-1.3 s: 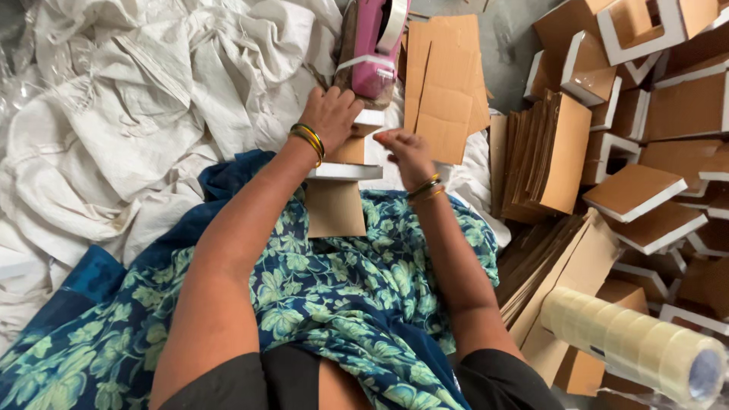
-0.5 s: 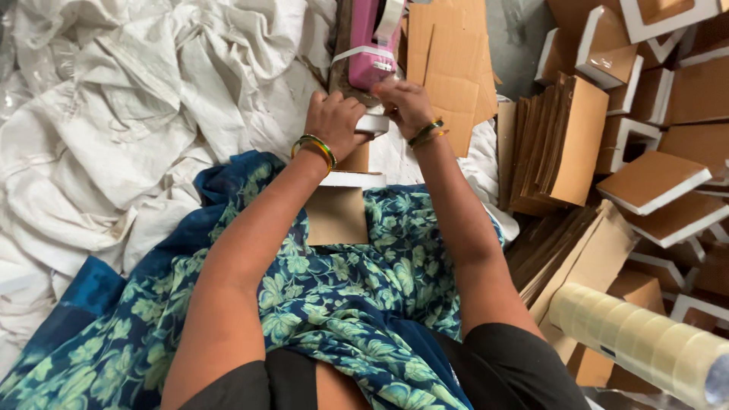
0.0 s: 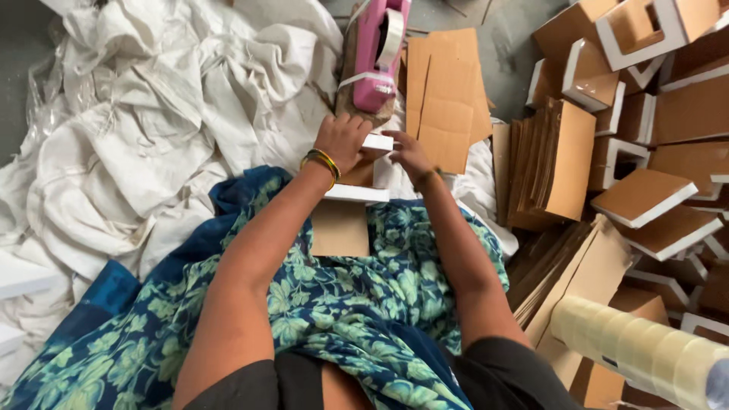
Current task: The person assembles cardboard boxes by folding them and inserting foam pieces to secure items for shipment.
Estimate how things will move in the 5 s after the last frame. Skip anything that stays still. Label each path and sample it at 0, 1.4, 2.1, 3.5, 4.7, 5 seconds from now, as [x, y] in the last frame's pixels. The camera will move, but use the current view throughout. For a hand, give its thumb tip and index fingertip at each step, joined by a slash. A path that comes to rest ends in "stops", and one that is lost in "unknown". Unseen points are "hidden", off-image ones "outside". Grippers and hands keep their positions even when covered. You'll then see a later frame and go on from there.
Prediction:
cardboard-covered U-shaped foam piece: [358, 171] [364, 174] [363, 180] [367, 159] [353, 170] [352, 165]
left hand: [361, 156]/[367, 135] [364, 157]/[346, 112] [331, 146]/[321, 139] [379, 130]/[366, 120] [356, 89]/[345, 89] [368, 78]/[360, 81]
right hand: [389, 152]/[382, 137] [382, 163]/[383, 142] [383, 166]/[378, 147] [377, 151]/[372, 140] [370, 153]/[368, 131] [365, 154]/[369, 134]

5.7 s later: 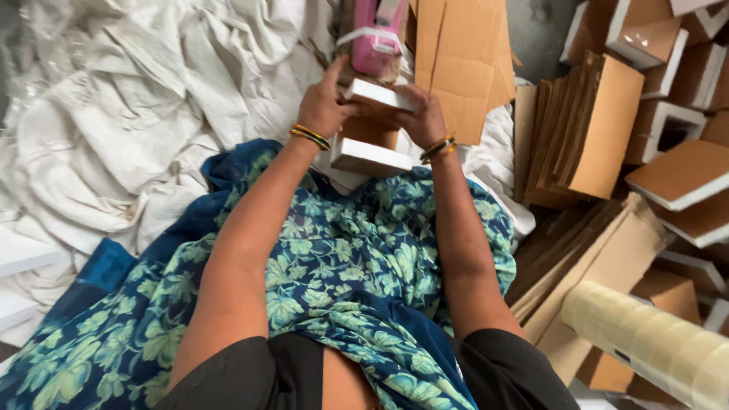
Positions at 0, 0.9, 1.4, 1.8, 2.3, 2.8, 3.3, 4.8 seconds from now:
cardboard-covered U-shaped foam piece: [372, 128] [375, 138] [374, 137] [385, 137] [376, 137] [378, 136] [380, 139] [387, 126]
left hand: [361, 109]/[340, 55] [358, 97]/[350, 90] [372, 112]/[372, 97] [379, 109]/[380, 96] [392, 126]/[375, 96] [376, 108]/[377, 95] [380, 128]/[376, 105] [375, 113]/[364, 90]
right hand: [394, 113]/[394, 90] [391, 123]/[387, 101] [393, 115]/[388, 92] [405, 39]/[403, 42] [394, 130]/[391, 134] [402, 75]/[398, 78] [396, 106]/[390, 105] [405, 117]/[395, 86]

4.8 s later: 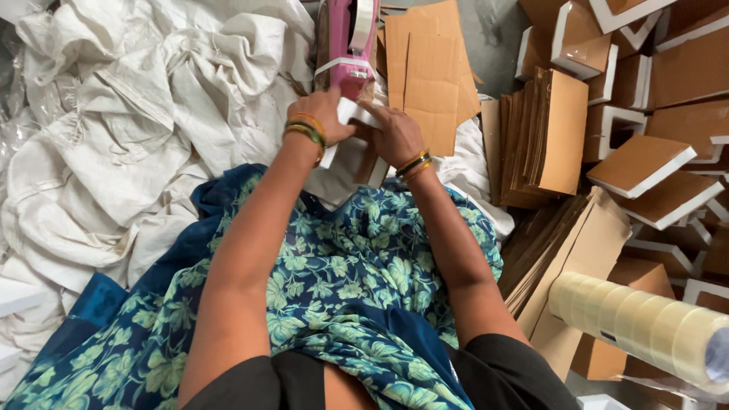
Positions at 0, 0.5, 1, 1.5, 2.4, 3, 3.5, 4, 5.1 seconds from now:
cardboard-covered U-shaped foam piece: [357, 139] [354, 144] [358, 137] [359, 142] [358, 154] [362, 170] [343, 182] [347, 169] [348, 147]
left hand: [344, 127]/[331, 107] [332, 125]/[340, 103] [344, 110]/[353, 101] [358, 132]/[345, 113] [349, 140]/[348, 126] [349, 197]/[350, 178] [334, 158]/[303, 133] [313, 156]/[316, 150] [326, 121]/[299, 105]
right hand: [373, 128]/[360, 99] [367, 57]/[366, 66] [356, 139]/[353, 145] [347, 141]/[348, 133] [360, 104]/[362, 106] [369, 159]/[373, 129] [400, 182]/[396, 155] [380, 163]/[379, 141] [368, 119]/[381, 118]

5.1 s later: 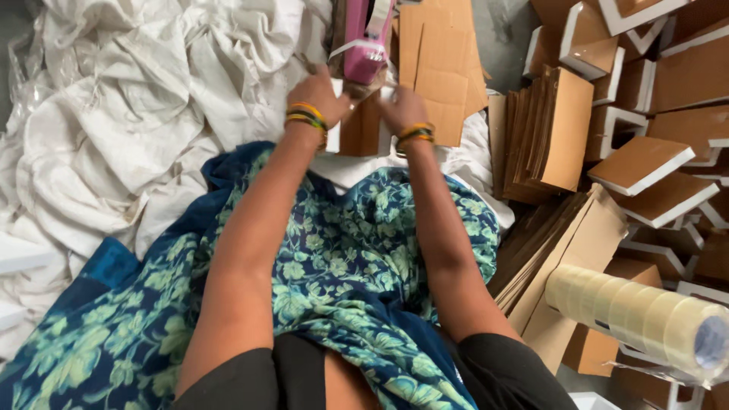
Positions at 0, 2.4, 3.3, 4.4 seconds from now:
bare white U-shaped foam piece: [20, 256] hidden [294, 49] [199, 50]
bunch of short brown cardboard sheets: [440, 71] [440, 71] [452, 31] [470, 47]
right hand: [384, 93]/[396, 94] [412, 128]/[389, 108] [470, 81]/[484, 70] [487, 86]/[497, 70]

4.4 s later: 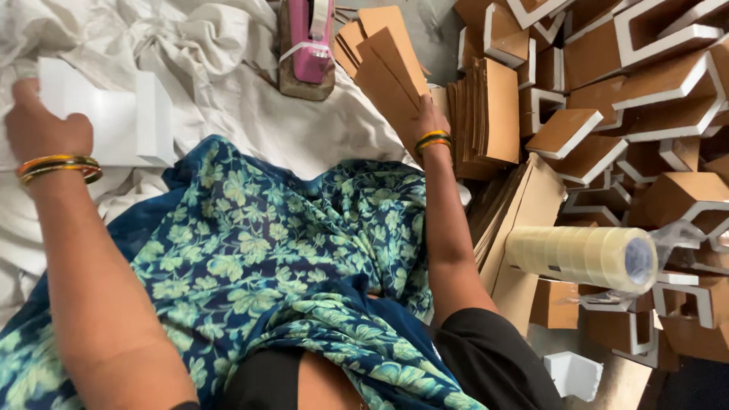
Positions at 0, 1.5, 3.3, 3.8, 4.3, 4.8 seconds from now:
bare white U-shaped foam piece: [108, 120] [86, 146] stops
stack of clear tape rolls: [581, 255] [581, 255] [584, 269] [532, 324] [519, 362] [519, 362]
bunch of short brown cardboard sheets: [393, 85] [309, 135] [386, 138] stops
bunch of long tan cardboard strips: [524, 222] [524, 222] [524, 222] [524, 222] [524, 222] [464, 252]
left hand: [69, 121]/[45, 90] [292, 121]/[282, 117] [175, 183]/[182, 186] [176, 196]/[181, 201] [177, 180]/[180, 187] [177, 181]/[177, 177]
right hand: [412, 120]/[418, 106] [321, 149]/[324, 129] [566, 281]/[604, 299] [507, 343]/[530, 351] [482, 266]/[526, 266] [465, 269]/[489, 272]

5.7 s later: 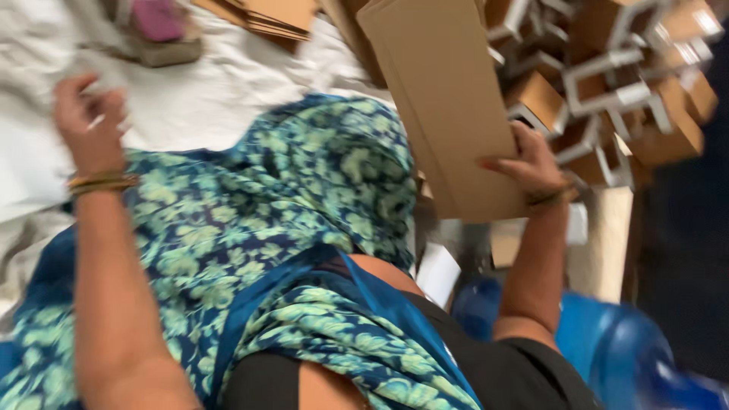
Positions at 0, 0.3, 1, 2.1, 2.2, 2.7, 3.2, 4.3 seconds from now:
bare white U-shaped foam piece: hidden outside outside outside outside [86, 29] [163, 29] [198, 23]
bunch of long tan cardboard strips: [447, 108] [213, 56] [173, 39] [195, 62] [191, 65] [194, 56] [169, 53] [131, 78]
left hand: [114, 97]/[95, 81] [29, 26]/[49, 10] [47, 38]/[53, 51] [65, 74]/outside [2, 75]/outside [34, 54]/outside [129, 48]/outside [109, 62]/[107, 57]
right hand: [480, 161]/[486, 129] [370, 78]/[365, 39] [278, 15]/outside [259, 26]/[284, 14] [261, 26]/[288, 14] outside outside [230, 31]/outside

